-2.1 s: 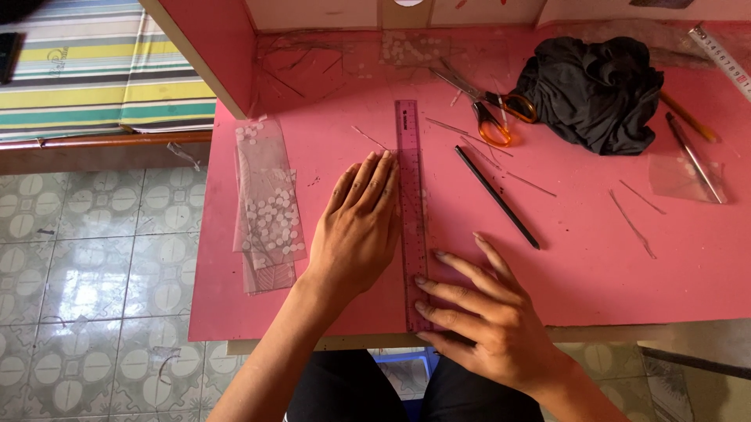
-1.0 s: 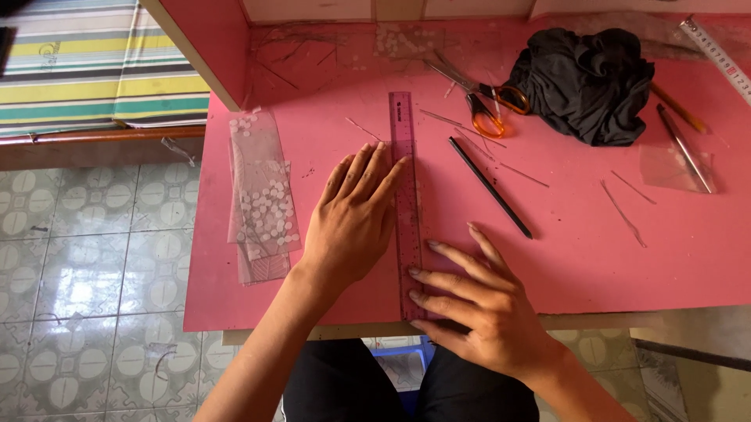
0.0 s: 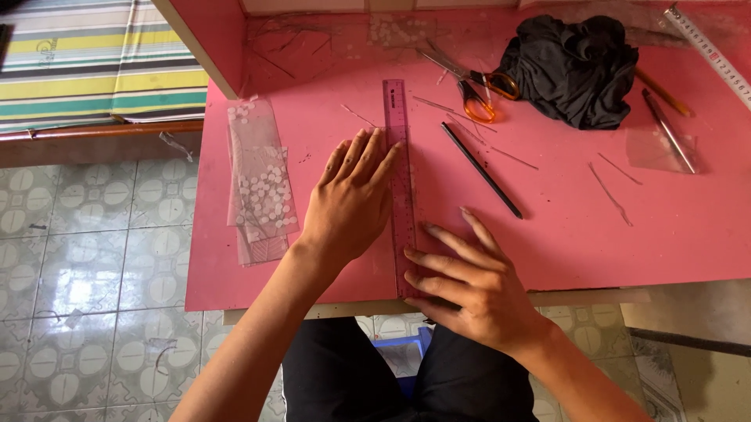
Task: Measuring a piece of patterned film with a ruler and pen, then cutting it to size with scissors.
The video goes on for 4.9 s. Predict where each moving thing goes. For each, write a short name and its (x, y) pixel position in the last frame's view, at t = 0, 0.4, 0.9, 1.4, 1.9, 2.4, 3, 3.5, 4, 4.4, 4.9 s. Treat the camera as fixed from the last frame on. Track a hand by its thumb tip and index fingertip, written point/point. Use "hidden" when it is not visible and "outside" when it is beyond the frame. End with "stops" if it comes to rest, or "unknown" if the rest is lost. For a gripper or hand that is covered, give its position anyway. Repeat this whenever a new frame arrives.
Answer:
black pen: (482, 170) (482, 170) (482, 170) (482, 170) (486, 134) (475, 123) (467, 108) (466, 105) (473, 135) (486, 229) (491, 264)
left hand: (388, 188)/(398, 145) (388, 187)/(399, 145) (389, 187)/(396, 147) (410, 218)/(391, 154) (412, 257)/(399, 150) stops
right hand: (405, 293)/(406, 278) (405, 292)/(405, 277) (406, 293)/(405, 278) (446, 270)/(441, 259) (476, 158)/(478, 151) (432, 142)/(447, 133) (425, 121)/(441, 117) (420, 113)/(436, 113) (421, 149)/(439, 146) (427, 244)/(439, 240) (434, 276)/(447, 273)

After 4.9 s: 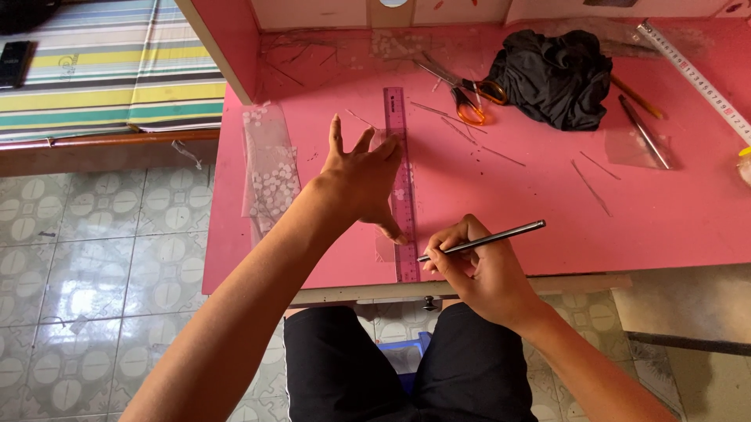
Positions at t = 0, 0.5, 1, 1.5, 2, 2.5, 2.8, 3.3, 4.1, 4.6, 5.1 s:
transparent pink ruler: (401, 184) (403, 185) (401, 185) (403, 186) (402, 186) (403, 186) (401, 184) (431, 172) stops
black pen: (481, 241) (482, 238) (458, 123) (455, 100) (464, 175) (470, 145) (466, 156) stops
translucent film piece with leaf and flower pattern: (393, 198) (393, 198) (391, 196) (392, 196) (391, 197) (392, 197) (389, 195) (382, 205) (418, 35) outside outside
left hand: (408, 248)/(398, 146) (410, 249)/(399, 146) (412, 248)/(400, 143) (409, 247)/(400, 142) (407, 246)/(398, 145) (409, 252)/(400, 146) (393, 234)/(386, 185) (369, 237)/(375, 207) (395, 142)/(373, 51) (382, 102)/(395, 95) (365, 39)/(368, 28)
right hand: (430, 256)/(442, 253) (431, 254)/(443, 252) (420, 143)/(432, 139) (415, 116)/(429, 115) (415, 215)/(429, 199) (467, 178)/(478, 152) (409, 231)/(401, 203) (430, 212)/(424, 194) outside outside (482, 96)/(481, 76)

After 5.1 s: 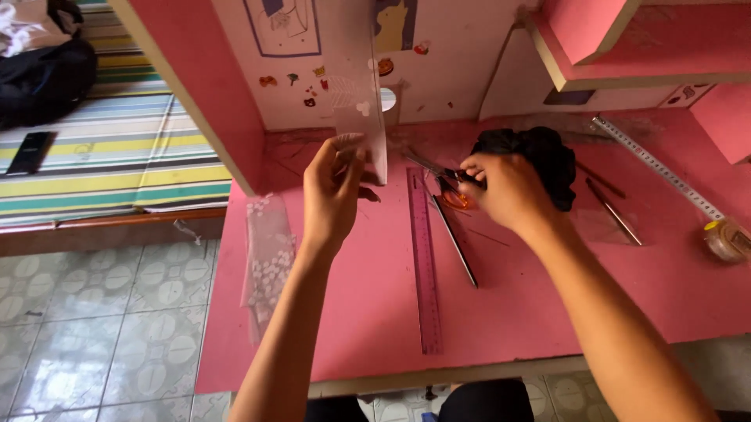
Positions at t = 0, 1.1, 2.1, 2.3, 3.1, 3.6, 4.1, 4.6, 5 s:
translucent film piece with leaf and flower pattern: (356, 88) (333, 134) (335, 106) (357, 91) (345, 106) (351, 115) stops
orange-handled scissors: (446, 175) (436, 168) (460, 158) (439, 135) (401, 173) stops
left hand: (360, 153)/(363, 142) (338, 149)/(321, 127) (355, 148)/(321, 94) (371, 129)/(332, 74) (380, 144)/(339, 80) (383, 148)/(350, 90) (381, 147)/(350, 91) stops
right hand: (465, 188)/(463, 171) (451, 176)/(449, 165) (456, 190)/(446, 162) (421, 174)/(424, 149) (412, 198)/(377, 175) (411, 199)/(377, 186) (406, 201)/(376, 189) stops

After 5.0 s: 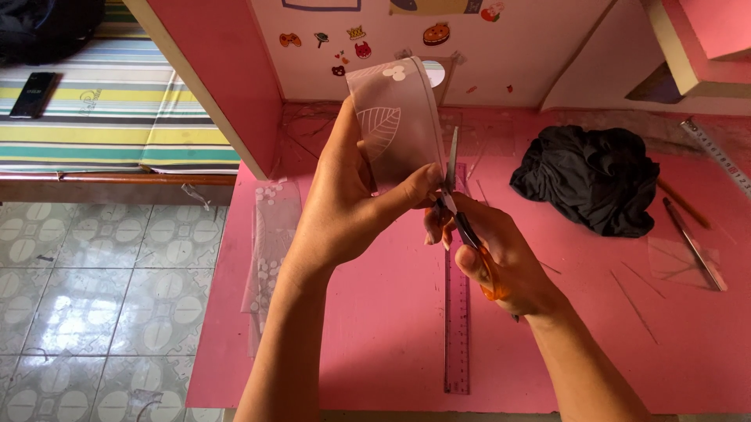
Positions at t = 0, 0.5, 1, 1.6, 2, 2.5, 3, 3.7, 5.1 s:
left hand: (438, 169)/(404, 85) (435, 171)/(400, 88) (433, 172)/(398, 87) (428, 169)/(394, 83) (428, 168)/(393, 83) (428, 169)/(394, 82) (428, 170)/(392, 87) (427, 168)/(388, 83) (426, 167)/(386, 84)
right hand: (466, 250)/(414, 209) (462, 250)/(415, 217) (455, 247)/(416, 212) (447, 240)/(416, 217) (445, 240)/(418, 231) (443, 243)/(422, 237) (439, 244)/(429, 244) (437, 242)/(428, 245) (432, 238)/(415, 220)

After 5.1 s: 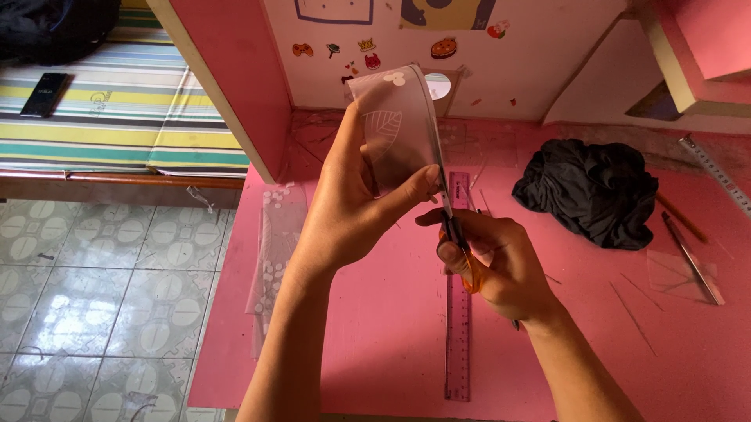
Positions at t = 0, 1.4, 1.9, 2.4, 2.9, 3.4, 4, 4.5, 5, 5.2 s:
translucent film piece with leaf and flower pattern: (397, 123) (397, 123) (397, 123) (396, 143) (419, 142) (433, 145) stops
orange-handled scissors: (447, 207) (447, 209) (447, 208) (445, 215) (463, 220) (470, 218) stops
left hand: (437, 174)/(400, 94) (436, 173)/(401, 94) (437, 174)/(403, 93) (387, 125)/(379, 133) (419, 144)/(402, 158) (436, 153)/(417, 169) (433, 151)/(419, 165) (436, 152)/(424, 160) stops
right hand: (439, 245)/(422, 227) (442, 253)/(424, 226) (439, 242)/(421, 227) (438, 258)/(420, 232) (457, 252)/(427, 240) (463, 246)/(457, 260) (461, 246)/(460, 262) (463, 246)/(461, 262) (461, 246)/(461, 261) (460, 247)/(455, 256)

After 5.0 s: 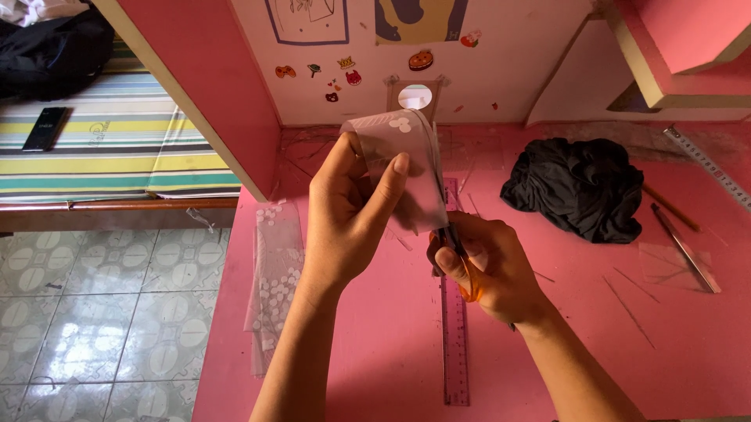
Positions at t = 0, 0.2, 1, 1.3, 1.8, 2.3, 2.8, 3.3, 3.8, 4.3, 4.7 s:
translucent film piece with leaf and flower pattern: (401, 156) (402, 155) (401, 156) (399, 155) (398, 156) (397, 155) (395, 155) (394, 154) (393, 154) (377, 166) (384, 171)
orange-handled scissors: (447, 223) (447, 222) (446, 223) (445, 223) (444, 223) (444, 224) (443, 225) (443, 224) (442, 225) (434, 234) (440, 240)
left hand: (402, 161)/(395, 174) (403, 161)/(393, 171) (400, 161)/(393, 172) (400, 161)/(391, 170) (398, 160)/(391, 170) (397, 160)/(395, 166) (395, 161)/(395, 163) (395, 159)/(395, 160) (394, 161)/(393, 163) (354, 138)/(370, 149) (391, 158)/(384, 159)
right hand: (438, 250)/(442, 265) (437, 252)/(437, 260) (433, 249)/(443, 264) (432, 250)/(441, 262) (431, 250)/(437, 260) (430, 250)/(437, 263) (429, 251)/(434, 262) (434, 254)/(444, 266) (428, 247)/(443, 272) (427, 262)/(433, 274) (431, 262)/(429, 268)

